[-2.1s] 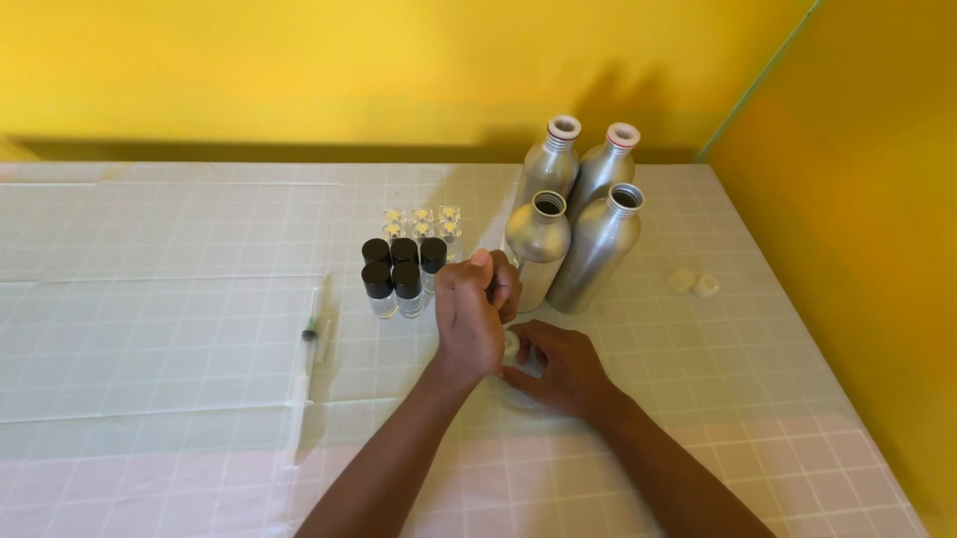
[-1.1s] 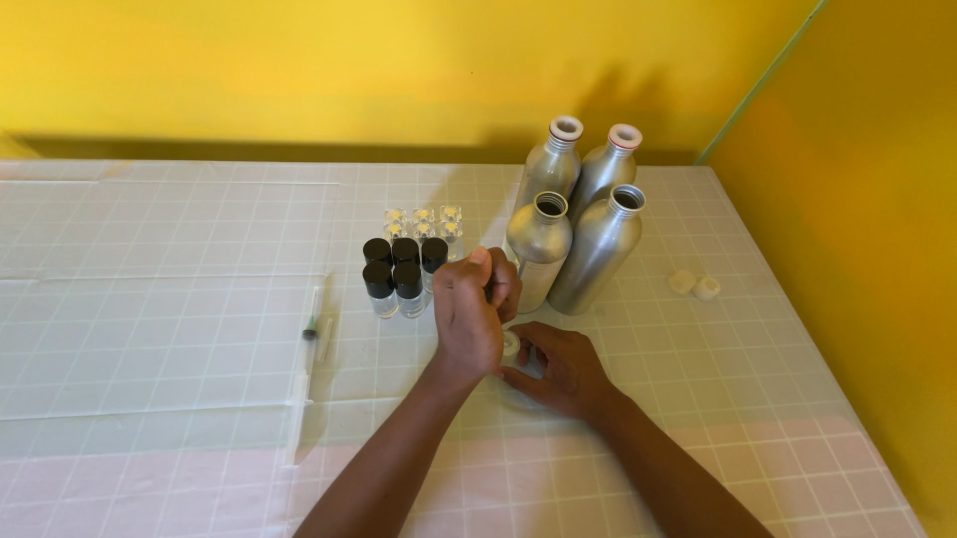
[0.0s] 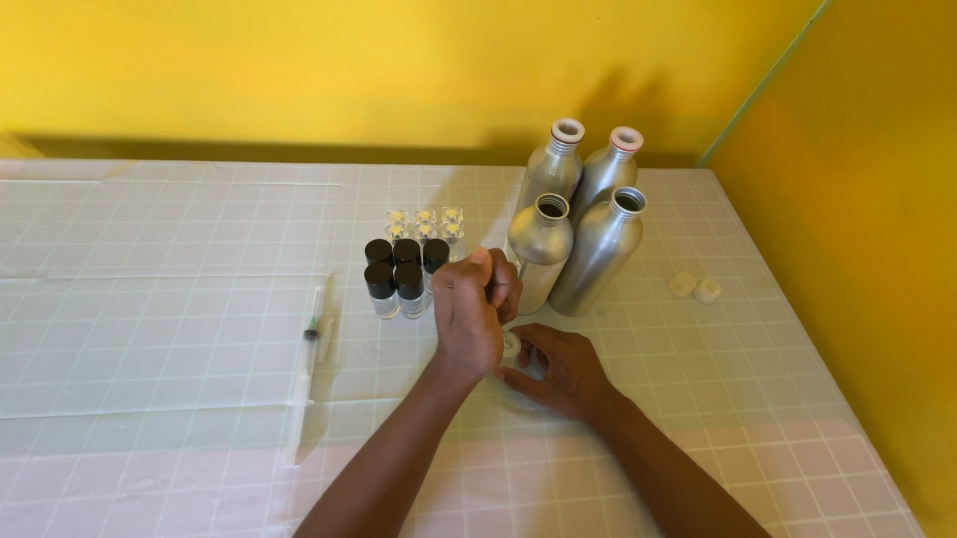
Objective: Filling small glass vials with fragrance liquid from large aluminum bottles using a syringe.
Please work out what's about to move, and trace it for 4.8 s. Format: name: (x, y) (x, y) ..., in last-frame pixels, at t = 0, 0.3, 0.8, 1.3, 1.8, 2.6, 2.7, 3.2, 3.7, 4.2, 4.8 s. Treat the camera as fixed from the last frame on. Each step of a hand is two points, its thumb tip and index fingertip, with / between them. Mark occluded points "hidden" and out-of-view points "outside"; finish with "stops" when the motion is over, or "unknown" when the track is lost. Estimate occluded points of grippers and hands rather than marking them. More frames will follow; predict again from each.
left hand: (477, 244)/(499, 305) (476, 243)/(498, 304) (474, 242)/(497, 304) (473, 242)/(496, 305) (470, 241)/(496, 305) (471, 245)/(507, 281) stops

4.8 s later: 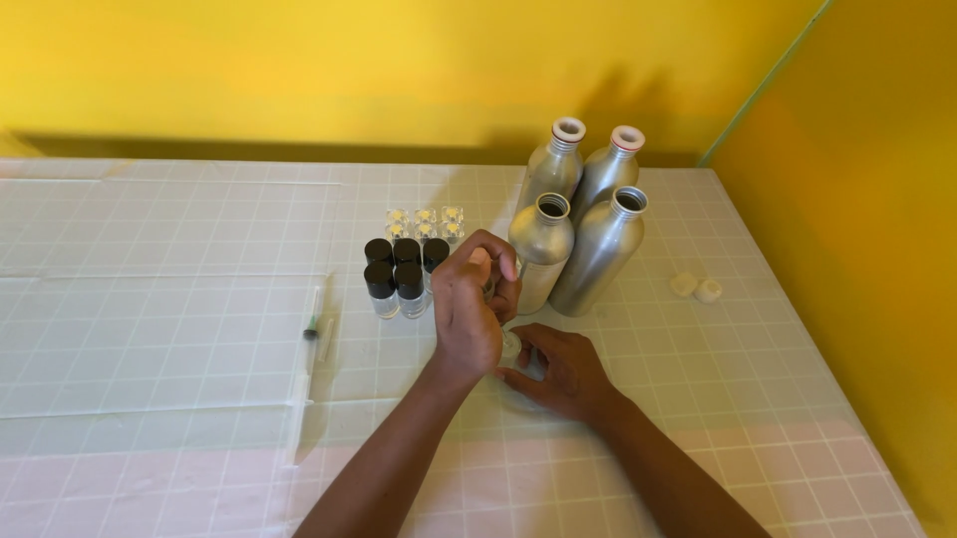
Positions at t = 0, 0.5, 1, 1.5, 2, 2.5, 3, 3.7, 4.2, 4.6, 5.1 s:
clear plastic syringe: (490, 282) (492, 284) (490, 283) (488, 281) (489, 281) (490, 284) (491, 284) (499, 286) (499, 285) (511, 274) (497, 256)
left hand: (477, 249)/(513, 277) (483, 252)/(511, 282) (481, 251)/(508, 281) (477, 250)/(504, 280) (476, 251)/(505, 282) (477, 249)/(508, 280) (481, 252)/(506, 283) (491, 255)/(515, 283) (493, 256)/(511, 281) (509, 258)/(524, 253) (488, 238)/(512, 233)

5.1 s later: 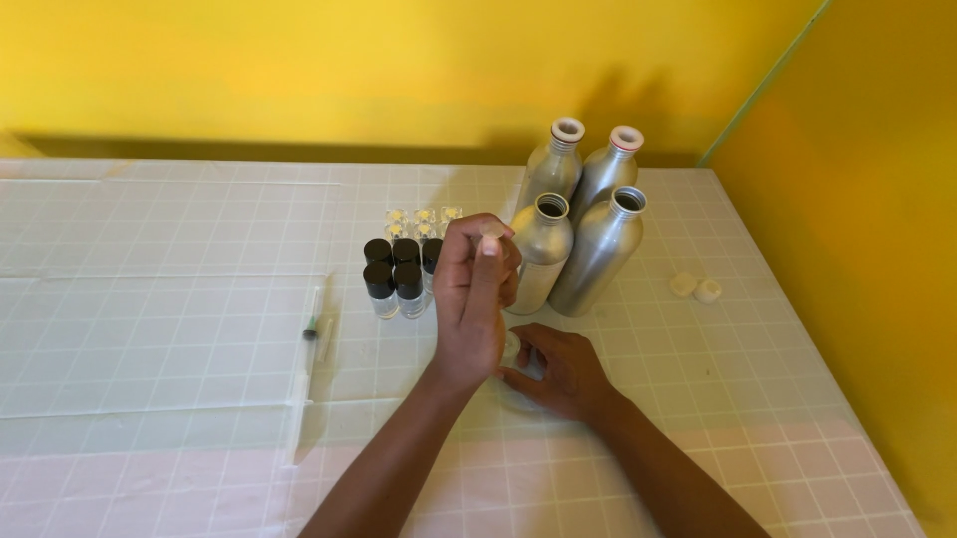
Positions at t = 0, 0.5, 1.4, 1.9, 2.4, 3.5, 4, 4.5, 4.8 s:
clear plastic syringe: (496, 257) (489, 278) (488, 279) (366, 289) (350, 323) hidden (430, 288) (466, 320) (500, 321)
left hand: (488, 239)/(512, 234) (484, 270)/(511, 288) (481, 267)/(507, 274) (354, 255)/(395, 276) (361, 267)/(401, 298) (450, 278)/(462, 322) (456, 283)/(458, 221) (501, 292)/(514, 283) (520, 324)/(537, 297)
right hand: (502, 372)/(512, 342) (503, 373)/(511, 343) (503, 372)/(513, 344) (543, 332)/(522, 328) (540, 337)/(536, 330) outside/(386, 484) (401, 499)/(394, 479) (470, 406)/(475, 409) (551, 371)/(543, 353)

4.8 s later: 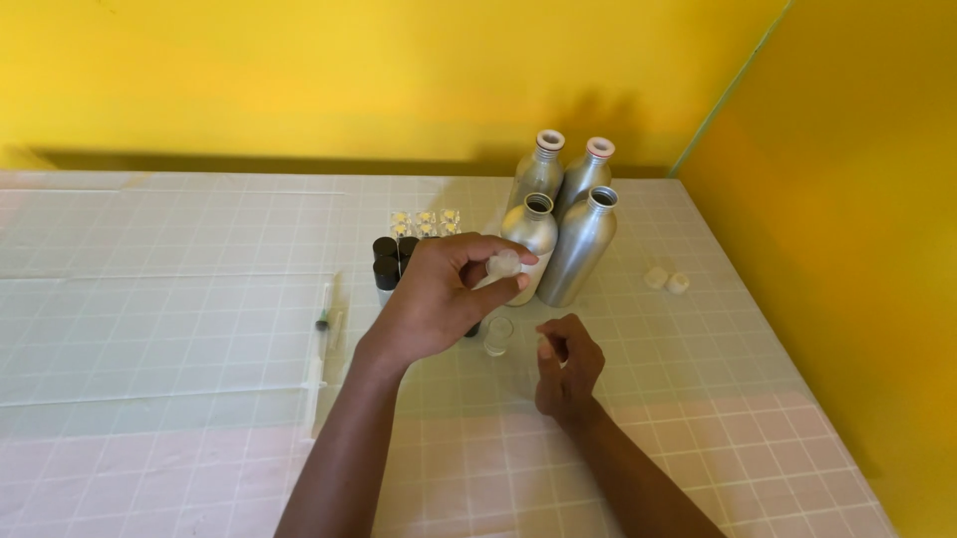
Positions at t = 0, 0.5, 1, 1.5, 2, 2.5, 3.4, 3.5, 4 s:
clear plastic syringe: (504, 269) (544, 281) (542, 295) (523, 317) (524, 315) (517, 313) (517, 313) (517, 313) hidden
black vial cap with dip stick: (473, 329) (473, 329) (473, 329) (471, 319) (476, 301) (463, 314) (473, 301) (483, 307) (519, 319)
left hand: (517, 289)/(531, 265) (549, 289)/(550, 271) (497, 323)/(490, 279) (467, 338)/(468, 312) (487, 326)/(472, 302) (465, 342)/(460, 309) (481, 321)/(462, 307) (493, 327)/(471, 311) (513, 330)/(497, 325)
right hand: (544, 341)/(536, 329) (529, 325)/(576, 301) (546, 302)/(556, 301) (545, 335)/(552, 323) (544, 334)/(549, 309) (536, 331)/(546, 308) (519, 345)/(531, 312) (496, 378)/(505, 318) (492, 356)/(511, 336)

